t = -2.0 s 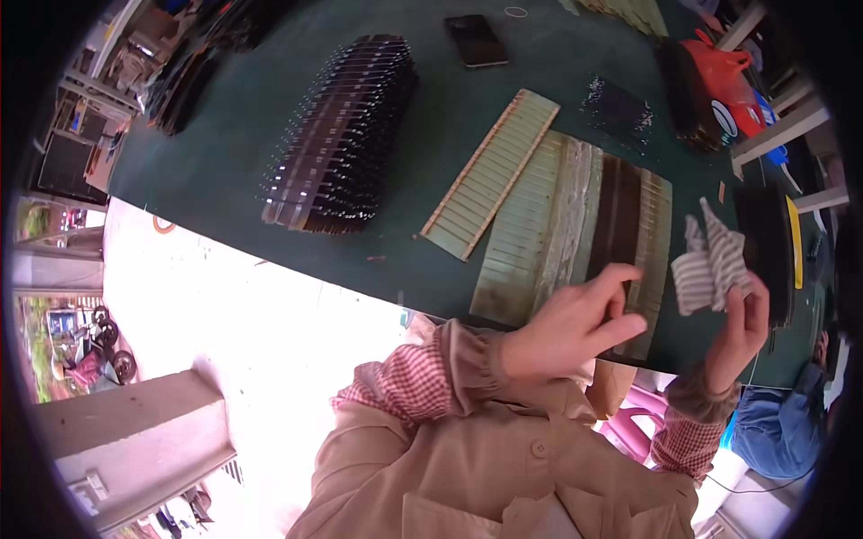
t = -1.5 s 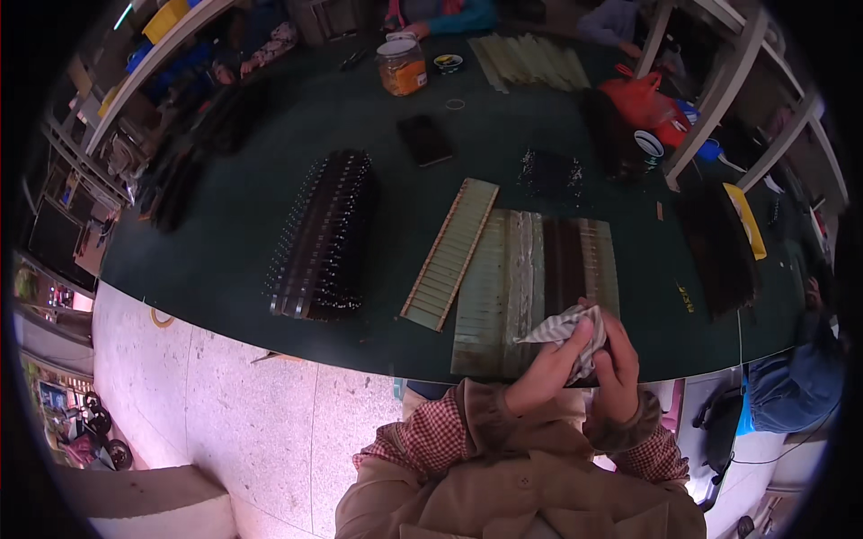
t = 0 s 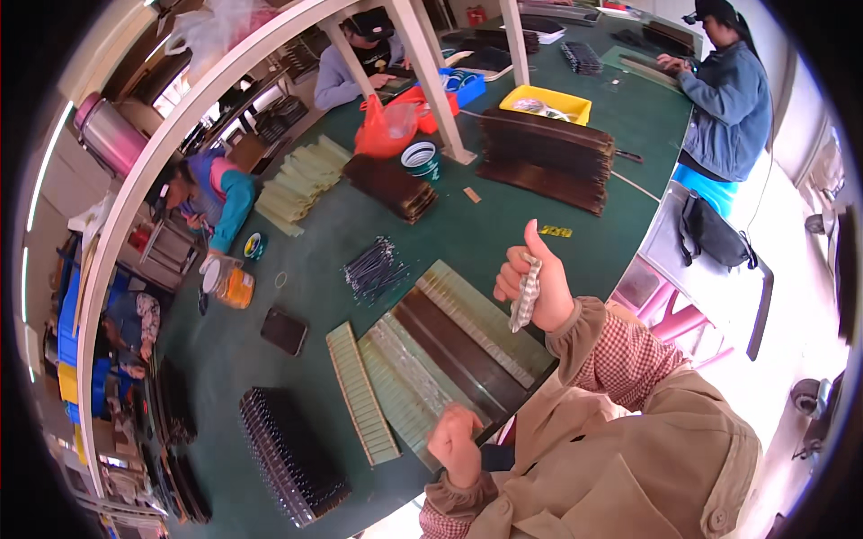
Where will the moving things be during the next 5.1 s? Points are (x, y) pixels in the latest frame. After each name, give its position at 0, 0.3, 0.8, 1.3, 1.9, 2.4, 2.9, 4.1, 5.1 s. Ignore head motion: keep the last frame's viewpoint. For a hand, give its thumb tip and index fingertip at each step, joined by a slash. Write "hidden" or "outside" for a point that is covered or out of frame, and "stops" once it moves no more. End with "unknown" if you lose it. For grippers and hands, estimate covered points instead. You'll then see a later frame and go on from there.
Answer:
striped grey and white cloth: (526, 292) (519, 256) (510, 214) stops
roll of white tape: hidden hidden hidden (530, 110) (514, 91) (464, 401) (474, 410) (522, 439) (515, 438)
left hand: (455, 406)/(473, 419) (424, 373)/(477, 340) (456, 380)/(466, 365) (439, 379)/(450, 362) (435, 392)/(485, 378) (466, 422)/(475, 401) (508, 430)/(503, 420) (482, 435)/(507, 443) (474, 431)/(496, 442)
right hand: (518, 242)/(521, 286) (455, 370)/(439, 359) (521, 99)/(513, 95) (542, 118)/(539, 119) (534, 90)/(527, 92) (519, 368)/(504, 369) (502, 398)/(488, 386) (548, 429)/(537, 414) (524, 419)/(517, 406)

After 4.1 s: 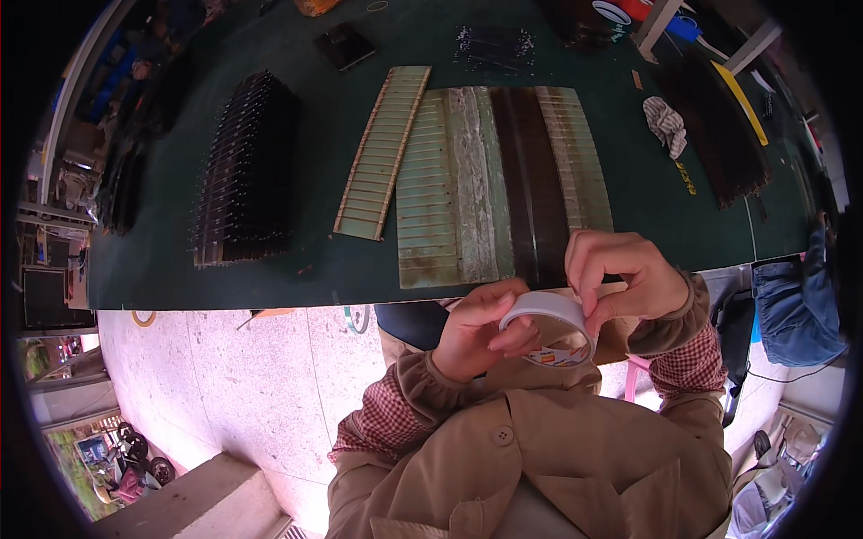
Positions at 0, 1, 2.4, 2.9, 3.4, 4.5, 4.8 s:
roll of white tape: (546, 329) (537, 322) (515, 334) (508, 332) stops
left hand: (505, 287)/(520, 319) (491, 277)/(509, 308) (520, 362)/(525, 352) (518, 363)/(524, 344) stops
right hand: (584, 341)/(587, 314) (569, 307)/(575, 286) (499, 75)/(506, 74) (483, 89)/(489, 85) (481, 87)/(488, 82) (524, 135)/(487, 126) (534, 175)/(491, 167)

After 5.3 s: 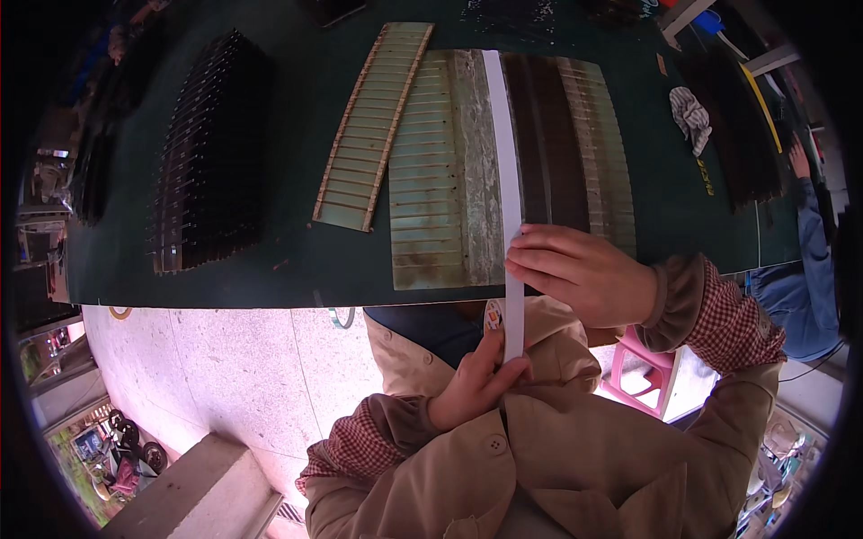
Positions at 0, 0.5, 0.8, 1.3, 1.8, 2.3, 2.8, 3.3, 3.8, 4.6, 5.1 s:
roll of white tape: (504, 331) (505, 331) (506, 331) (496, 358) (500, 338) (498, 339) (490, 335) (468, 369) (481, 368) (534, 371) (653, 105)
right hand: (553, 289)/(517, 269) (549, 279)/(528, 266) (528, 260)/(524, 250) (560, 224)/(554, 210) (566, 238)/(563, 225) (506, 274)/(528, 262) (511, 277)/(531, 264) (517, 269)/(528, 261) (526, 318)/(514, 286) (575, 344)/(562, 341) (666, 137)/(665, 120)

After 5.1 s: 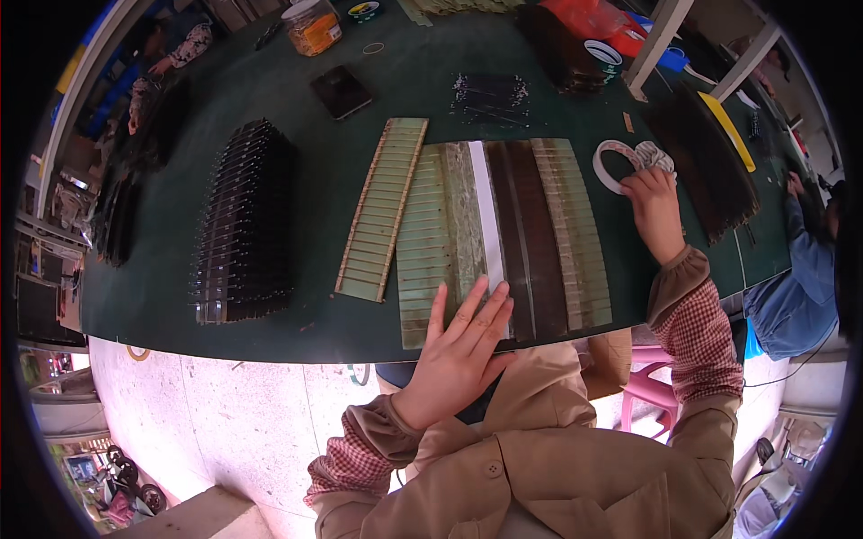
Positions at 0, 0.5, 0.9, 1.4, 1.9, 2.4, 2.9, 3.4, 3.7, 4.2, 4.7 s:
small blade with yellow and black handle: (673, 217) (673, 217) (673, 217) (673, 217) (673, 217) (673, 217) (673, 217) (677, 228) (588, 296) (535, 307) (535, 313)
left hand: (507, 354)/(506, 302) (504, 365)/(509, 316) (491, 350)/(496, 304) (466, 334)/(478, 303) (486, 347)/(500, 316) (489, 362)/(500, 335) (484, 366)/(496, 344) (481, 357)/(495, 334) (474, 357)/(489, 337) (465, 359)/(480, 339) (465, 358)/(480, 338)
right hand: (633, 192)/(630, 176) (517, 165)/(476, 146) (524, 209)/(484, 186) (533, 364)/(501, 331) (549, 355)/(533, 329) (545, 340)/(522, 318) (675, 249)/(679, 248) (679, 225)/(682, 223) (592, 283)/(593, 288) (547, 301)/(552, 297) (537, 303)/(543, 296)

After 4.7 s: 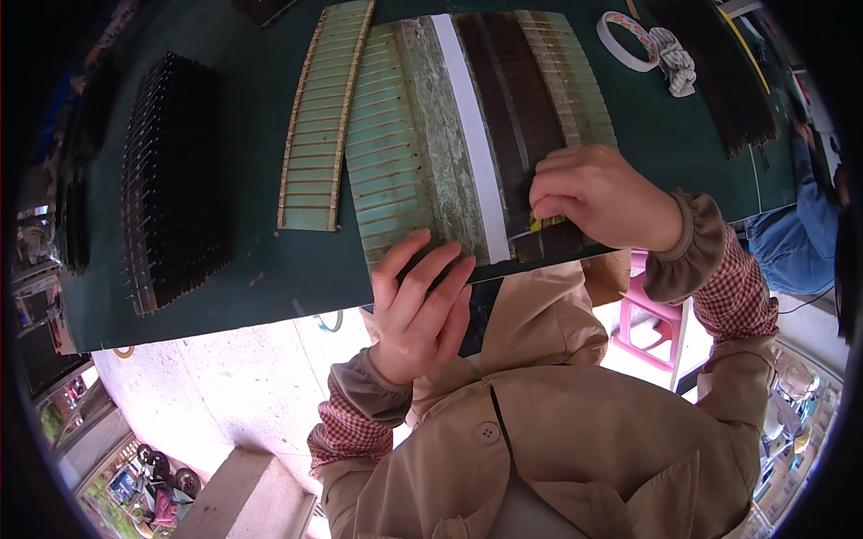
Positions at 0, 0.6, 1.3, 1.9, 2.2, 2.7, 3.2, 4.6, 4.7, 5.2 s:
small blade with yellow and black handle: (538, 225) (538, 219) (535, 222) (539, 219) (533, 219) (533, 220) (569, 220) (587, 273) (592, 271) (673, 136)
right hand: (538, 211)/(546, 202) (548, 209)/(558, 200) (547, 211)/(552, 203) (550, 210)/(558, 201) (548, 207)/(555, 204) (535, 212)/(547, 204) (569, 211)/(574, 206) (600, 263)/(604, 256) (613, 248)/(616, 243) (683, 135)/(683, 131)

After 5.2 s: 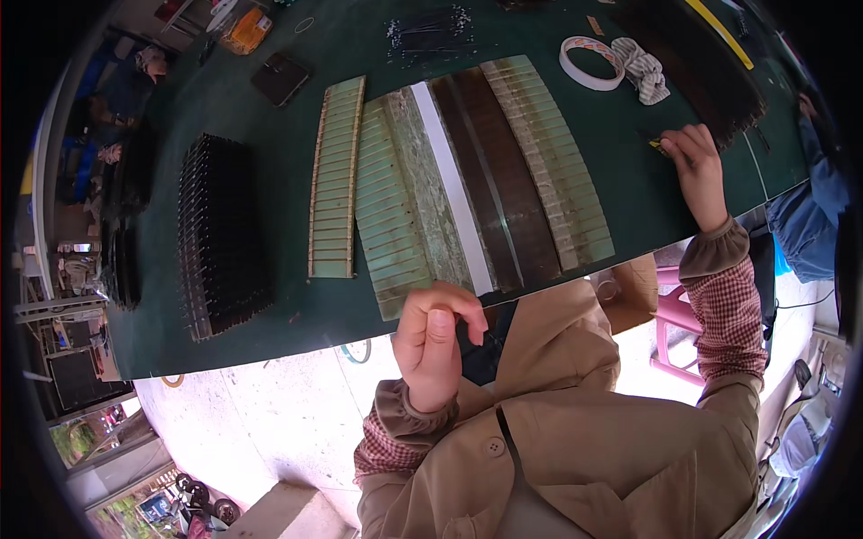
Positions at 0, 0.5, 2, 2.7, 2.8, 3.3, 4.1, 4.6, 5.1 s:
left hand: (432, 302)/(463, 333) (545, 317)/(546, 346) (650, 280)/(665, 302) (617, 281)/(630, 294) (616, 281)/(629, 296) (607, 272)/(588, 311) (582, 338)/(591, 324) (574, 330)/(585, 318) (576, 321)/(583, 314)
right hand: (668, 142)/(668, 138) (679, 125)/(672, 112) (700, 270)/(699, 263) (694, 265)/(677, 268) (695, 265)/(678, 270) (720, 261)/(704, 294) (631, 360)/(543, 242) (546, 416)/(479, 325) (568, 407)/(510, 331)

